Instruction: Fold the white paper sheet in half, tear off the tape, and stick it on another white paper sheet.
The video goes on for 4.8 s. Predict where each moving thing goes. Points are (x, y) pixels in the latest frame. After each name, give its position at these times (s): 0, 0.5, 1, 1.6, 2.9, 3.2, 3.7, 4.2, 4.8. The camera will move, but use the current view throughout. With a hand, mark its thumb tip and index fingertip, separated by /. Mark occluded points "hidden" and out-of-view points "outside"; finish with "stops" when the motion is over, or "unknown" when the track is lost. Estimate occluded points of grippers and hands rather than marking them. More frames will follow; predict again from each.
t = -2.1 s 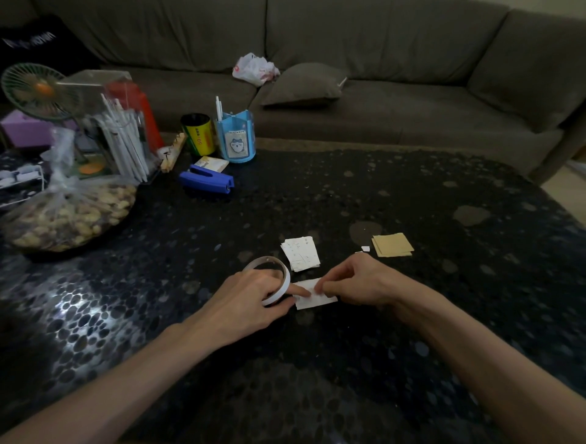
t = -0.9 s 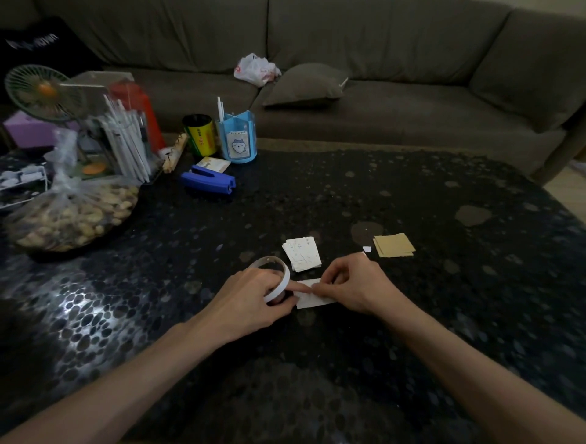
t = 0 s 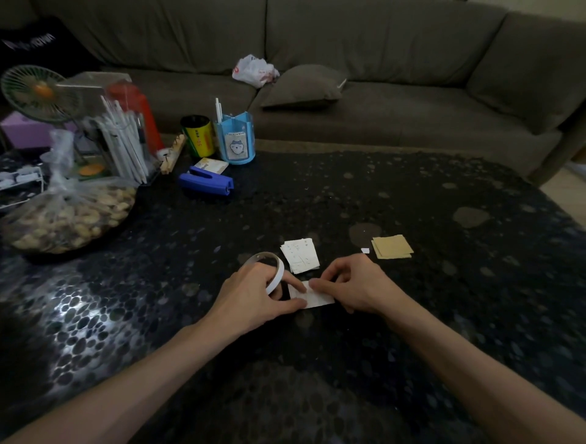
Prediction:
white tape roll: (264, 273) (261, 268) (249, 261) (245, 256) (249, 258) (244, 264) (248, 266) (254, 267) (260, 270)
white printed paper slip: (300, 255) (300, 255) (300, 254) (299, 253) (308, 284) (310, 289) stops
left hand: (306, 298)/(304, 288) (307, 300)/(299, 280) (295, 286)/(284, 274) (287, 270)/(281, 259) (284, 278)/(285, 273) (278, 292)/(279, 281) (284, 295)/(285, 281) (287, 296)/(291, 283) (289, 293)/(297, 286)
right hand: (310, 280)/(320, 281) (313, 272)/(321, 274) (293, 264)/(303, 241) (299, 253)/(302, 246) (316, 277)/(321, 276) (317, 282)/(322, 280) (319, 276)/(324, 281) (318, 278)/(321, 282) (316, 280)/(322, 279)

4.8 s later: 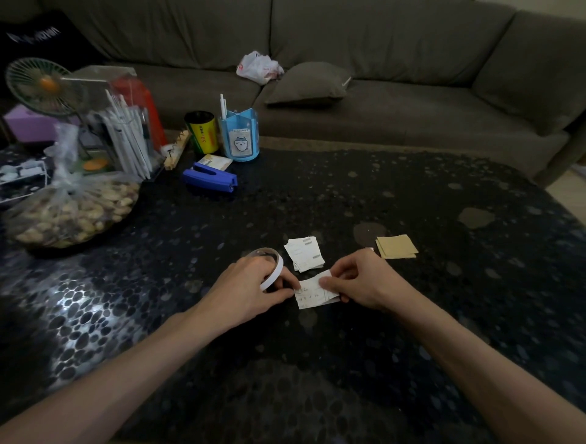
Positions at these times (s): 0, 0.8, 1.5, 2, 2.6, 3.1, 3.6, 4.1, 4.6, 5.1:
white tape roll: (264, 268) (264, 268) (263, 263) (268, 254) (267, 250) (265, 245) (265, 248) (264, 249) (263, 247) (260, 244)
white printed paper slip: (316, 289) (317, 292) (314, 290) (308, 260) (308, 253) stops
left hand: (293, 291)/(301, 284) (298, 289)/(300, 284) (310, 296)/(296, 272) (303, 260)/(307, 257) (300, 252)/(304, 254) (300, 249)/(302, 252) (303, 251)/(303, 248) (299, 250)/(304, 249) (301, 250)/(304, 247) (297, 248)/(297, 245)
right hand: (320, 279)/(325, 278) (328, 281)/(343, 263) (318, 280)/(320, 274) (312, 262)/(306, 253) (311, 254)/(307, 245) stops

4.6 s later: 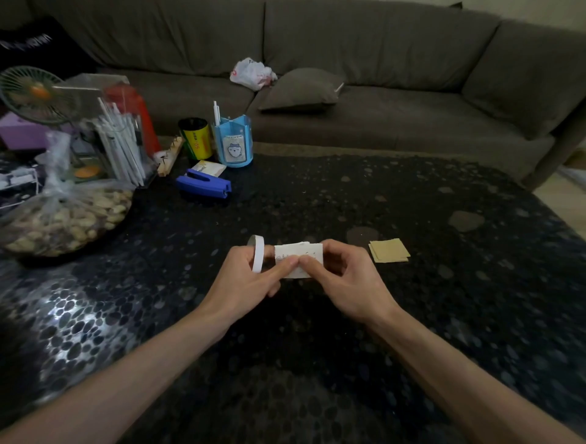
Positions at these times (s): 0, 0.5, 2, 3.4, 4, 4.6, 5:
white tape roll: (256, 254) (253, 250) (276, 251) (287, 242) (288, 243) (298, 253) (286, 286)
white printed paper slip: (299, 260) (297, 258) (395, 238) (398, 243) stops
small clear tape piece: hidden hidden hidden hidden hidden (304, 212) (294, 227)
left hand: (294, 256)/(297, 253) (290, 254)/(291, 251) (294, 266)/(310, 273) (298, 245)/(309, 259) (297, 251)/(309, 267) (298, 243)/(308, 272) (316, 271)/(327, 302)
right hand: (305, 257)/(299, 248) (306, 258)/(301, 251) (405, 236)/(418, 228) (304, 244)/(305, 230) (300, 252)/(299, 250) (311, 241)/(306, 213) (301, 256)/(297, 228)

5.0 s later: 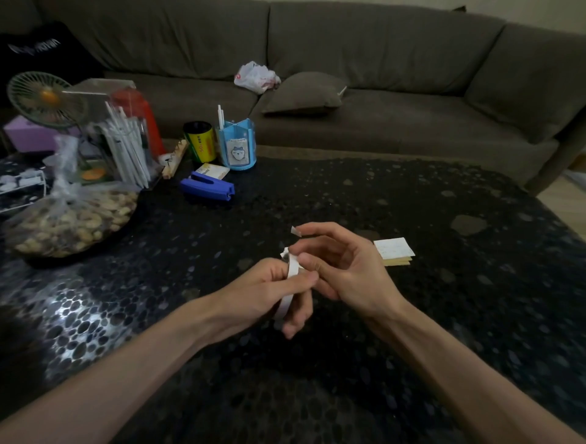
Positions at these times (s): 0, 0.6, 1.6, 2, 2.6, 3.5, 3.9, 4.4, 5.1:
white tape roll: (287, 288) (244, 234) (246, 243) (252, 244) (261, 249) (264, 250) (264, 251) (264, 250) (247, 240)
small clear tape piece: (296, 231) (301, 240) (293, 237) (298, 241) (310, 236) (311, 236) (312, 235) (312, 234) (297, 241)
left hand: (317, 274)/(328, 305) (295, 241)/(297, 234) (286, 243)/(289, 238) (290, 253)/(294, 242) (297, 259)/(308, 233) (299, 261)/(310, 233) (299, 262)/(309, 233) (303, 260)/(311, 233) (290, 249)/(295, 242)
right hand: (302, 259)/(299, 231) (306, 266)/(300, 244) (312, 241)/(312, 235) (303, 248)/(301, 241) (316, 242)/(311, 236) (315, 242)/(313, 237) (316, 241)/(313, 237) (317, 241)/(313, 236) (302, 249)/(300, 245)

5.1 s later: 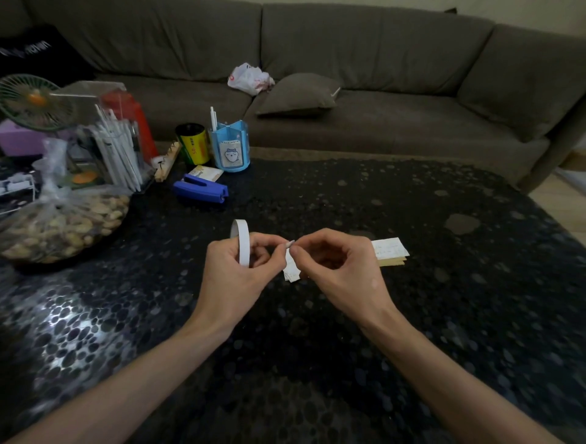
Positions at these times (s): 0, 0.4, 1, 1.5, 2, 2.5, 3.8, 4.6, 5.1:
white tape roll: (240, 243) (252, 249) (266, 248) (263, 247) (261, 252) (264, 254) (251, 241) (266, 249) (266, 251)
small clear tape piece: (290, 244) (304, 234) (315, 236) (314, 237) (315, 242) (318, 240) (301, 238) (319, 231) (319, 231)
left hand: (284, 252)/(288, 245) (289, 258)/(300, 235) (301, 263)/(312, 239) (300, 264)/(310, 240) (299, 270)/(310, 246) (299, 269)/(312, 242) (298, 247)/(298, 239) (306, 260)/(315, 232) (307, 261)/(316, 231)
right hand: (296, 251)/(294, 247) (306, 242)/(304, 240) (322, 244)/(317, 241) (322, 245)/(317, 242) (322, 252)/(317, 249) (324, 252)/(319, 247) (313, 247)/(309, 246) (324, 240)/(320, 236) (325, 241)/(320, 237)

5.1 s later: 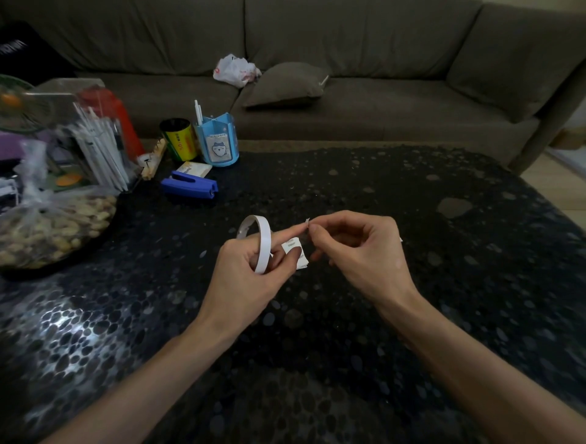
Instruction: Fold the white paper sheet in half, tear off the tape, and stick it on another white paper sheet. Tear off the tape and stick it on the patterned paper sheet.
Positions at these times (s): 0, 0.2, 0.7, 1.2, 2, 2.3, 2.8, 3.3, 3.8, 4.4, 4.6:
white tape roll: (255, 244) (256, 244) (257, 243) (243, 238) (243, 244) (241, 243) (238, 242) (235, 241) (226, 242) (224, 239) (223, 238)
white printed paper slip: (295, 251) (295, 251) (295, 251) (295, 251) (295, 251) (295, 251) (295, 251) (295, 251) (282, 250) (283, 247) (293, 241)
small clear tape piece: (308, 221) (307, 221) (311, 225) (298, 225) (293, 234) (290, 233) (286, 231) (283, 230) (272, 229) (270, 226) (268, 226)
white tape backing scrap: hidden hidden hidden (307, 230) (350, 247) (351, 248) (353, 251) hidden hidden hidden hidden
left hand: (297, 251)/(304, 221) (297, 251)/(305, 220) (298, 251)/(307, 227) (285, 237)/(293, 229) (286, 243)/(290, 236) (283, 242)/(287, 234) (280, 242)/(284, 233) (276, 241)/(281, 232) (266, 240)/(271, 231) (264, 236)/(268, 227) (264, 235)/(268, 226)
right hand: (315, 231)/(309, 226) (314, 232)/(309, 226) (313, 235)/(312, 234) (312, 238)/(313, 238) (353, 258)/(351, 257) (359, 253)/(352, 246) (359, 246)/(349, 239) (339, 251)/(327, 236) (294, 268)/(294, 265) (301, 242)/(300, 237) (309, 237)/(309, 227)

